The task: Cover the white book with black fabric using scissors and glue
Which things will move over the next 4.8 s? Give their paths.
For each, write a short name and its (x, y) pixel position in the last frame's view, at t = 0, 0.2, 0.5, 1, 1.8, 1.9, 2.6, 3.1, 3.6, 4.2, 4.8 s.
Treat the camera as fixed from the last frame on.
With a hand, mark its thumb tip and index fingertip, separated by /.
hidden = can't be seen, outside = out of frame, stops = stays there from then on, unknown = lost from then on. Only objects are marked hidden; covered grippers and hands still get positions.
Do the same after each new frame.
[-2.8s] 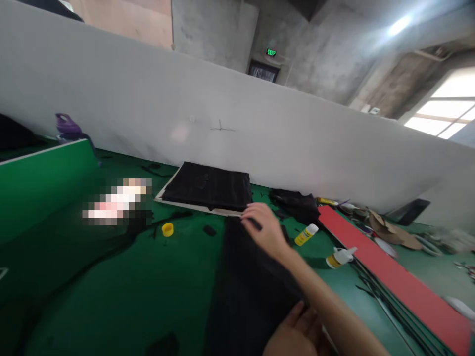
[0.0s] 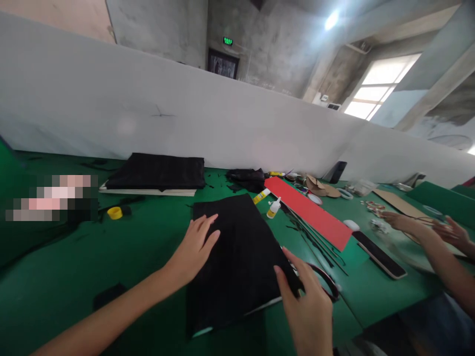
book covered in black fabric: (236, 262) (224, 259) (215, 262) (202, 267) (243, 246) (234, 248) (224, 260) (201, 256) (204, 249) (206, 247) (209, 244)
left hand: (218, 229)/(218, 216) (210, 212)/(211, 202) unknown
right hand: (278, 269)/(281, 251) (238, 292)/(257, 253) unknown

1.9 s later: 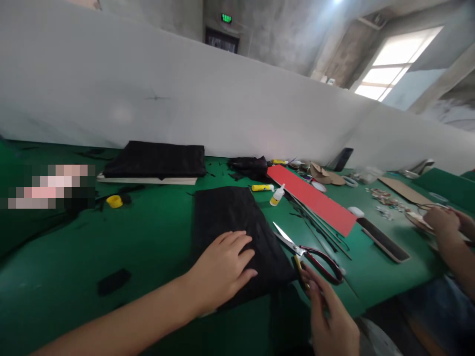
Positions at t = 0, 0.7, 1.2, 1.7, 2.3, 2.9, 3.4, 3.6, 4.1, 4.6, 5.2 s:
book covered in black fabric: (236, 235) (230, 243) (207, 241) (207, 236) (210, 234) (213, 231) (209, 233) (210, 233) (207, 239) (197, 240) (195, 240)
yellow glue stick: (261, 188) (261, 188) (261, 188) (261, 188) (261, 188) (261, 188) (261, 188) (261, 188) (261, 188) (258, 177) (256, 181)
left hand: (257, 269)/(257, 251) (265, 254)/(264, 228) (249, 317)/(244, 270) (237, 296)/(246, 262) (244, 282)/(248, 262) (212, 257)/(206, 227) (225, 302)/(245, 260) (210, 273)/(224, 239) (190, 236)/(189, 229) (182, 236)/(178, 212) (181, 236)/(176, 210)
right hand: (310, 284)/(304, 270) (285, 251)/(280, 240) (274, 248)/(260, 239) (265, 254)/(254, 243) (267, 262)/(271, 243) (246, 276)/(244, 253) unknown

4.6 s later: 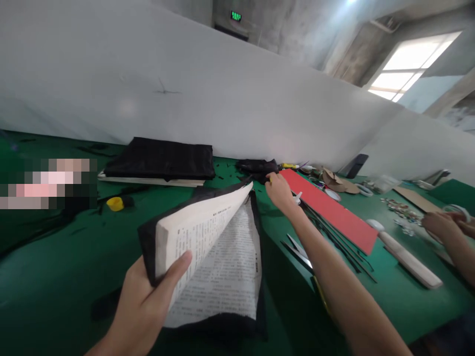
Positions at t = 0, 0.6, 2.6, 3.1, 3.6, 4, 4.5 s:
book covered in black fabric: (209, 257) (207, 257) hidden hidden hidden (187, 254) (175, 251)
yellow glue stick: (270, 182) (268, 186) (266, 212) (266, 210) (274, 195) (221, 264) (178, 316)
right hand: (264, 185)/(265, 180) (264, 186)/(261, 186) (252, 198)/(254, 198) (252, 201)/(254, 202) (264, 182)/(265, 181) (224, 225)/(216, 243) (176, 293)/(181, 305)

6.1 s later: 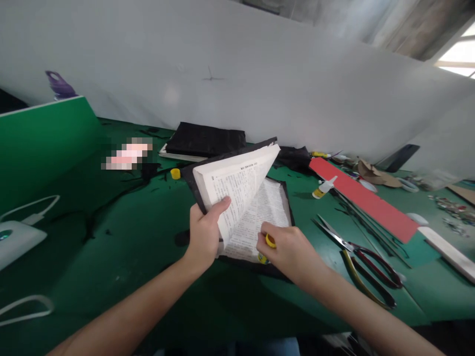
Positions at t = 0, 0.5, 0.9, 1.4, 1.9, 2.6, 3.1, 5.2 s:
yellow glue stick: (266, 248) (271, 248) (251, 247) (233, 251) (267, 248) (277, 251) (240, 247) (331, 234)
left hand: (231, 196)/(225, 186) (231, 195)/(222, 185) (230, 196)/(222, 188) (226, 195)/(220, 189) (228, 195)/(223, 186) (228, 199)/(223, 185) (228, 197)/(219, 186) (235, 204)/(220, 203)
right hand: (262, 236)/(266, 245) (265, 235)/(269, 243) (249, 234)/(249, 242) (230, 238)/(230, 249) (261, 237)/(264, 246) (269, 239)/(272, 250) (236, 240)/(237, 250) (321, 188)/(323, 188)

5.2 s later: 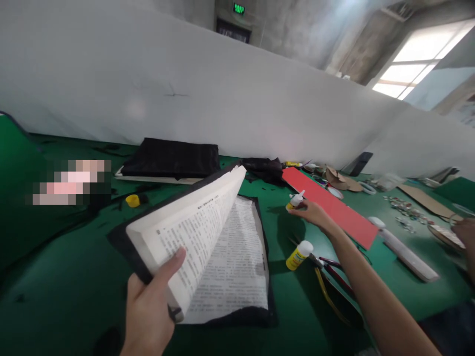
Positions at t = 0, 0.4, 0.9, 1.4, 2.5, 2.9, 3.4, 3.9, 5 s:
book covered in black fabric: (204, 252) (208, 246) (203, 245) (204, 245) (204, 244) (206, 243) (210, 241) (207, 241) (222, 285)
white glue bottle with yellow label: (295, 202) (324, 204) (236, 330) (215, 313) (281, 283) (252, 304) (229, 311) (270, 302) (283, 247)
left hand: (192, 247)/(177, 244) (201, 250)/(181, 250) (194, 251)/(179, 248) (195, 251)/(181, 248) (201, 252)/(180, 246) (200, 252)/(182, 246) (195, 251)/(177, 255) (197, 251)/(180, 253) (237, 204)/(244, 201)
right hand: (293, 205)/(296, 204) (320, 213)/(315, 214) (235, 347)/(222, 329) (215, 331)/(203, 311) (269, 300)/(262, 284) (253, 315)/(241, 301) (223, 328)/(211, 306) (262, 312)/(255, 296) (292, 248)/(251, 244)

